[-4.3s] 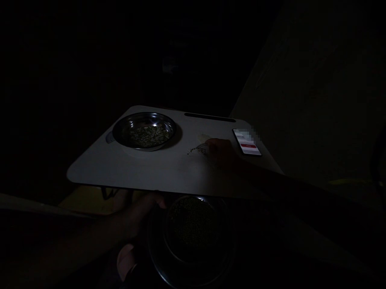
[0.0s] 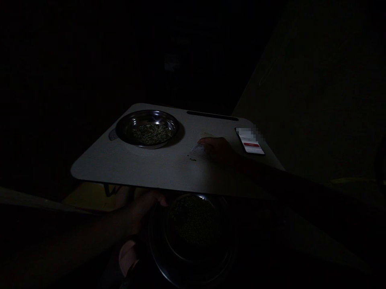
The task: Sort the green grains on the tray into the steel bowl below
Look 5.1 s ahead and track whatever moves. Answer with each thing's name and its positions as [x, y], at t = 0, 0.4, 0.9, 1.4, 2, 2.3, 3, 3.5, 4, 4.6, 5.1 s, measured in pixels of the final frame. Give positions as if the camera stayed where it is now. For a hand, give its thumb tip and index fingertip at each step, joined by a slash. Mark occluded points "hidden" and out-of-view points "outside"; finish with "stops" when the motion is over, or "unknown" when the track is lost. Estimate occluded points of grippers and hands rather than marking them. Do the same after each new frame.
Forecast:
small flat metal scraper: [197, 150] [191, 165] [200, 166] [200, 153] [219, 152] [217, 153] [216, 153] [217, 152] [218, 151] [216, 157] [213, 161]
steel bowl of green grains: [193, 234] [193, 234] [193, 234] [194, 232] [194, 230] [206, 230] [210, 231] [211, 232] [209, 231] stops
loose green grains: [192, 158] [190, 171] [204, 149] [204, 149] stops
right hand: [203, 142]/[197, 144] [193, 155]/[186, 157] [206, 160]/[197, 162] [204, 149]/[200, 151] [228, 147]/[225, 149] [227, 152]/[224, 154] [224, 150]/[221, 155] [223, 150]/[221, 153] [225, 149]/[222, 152] [222, 151]/[218, 155] [218, 153]/[214, 156]

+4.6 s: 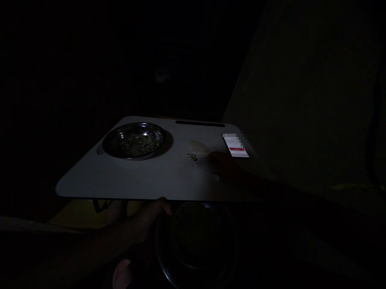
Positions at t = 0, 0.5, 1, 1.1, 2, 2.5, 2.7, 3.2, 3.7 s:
small flat metal scraper: [204, 164] [201, 168] [187, 193] [190, 177] [204, 160] [205, 160] [203, 160] [205, 161] [207, 161]
right hand: [209, 158]/[206, 162] [205, 160]/[202, 163] [188, 183]/[185, 187] [194, 172]/[191, 175] [210, 158]/[209, 161] [210, 158]/[209, 161] [209, 157]/[208, 162] [213, 157]/[213, 161] [215, 157]/[214, 161]

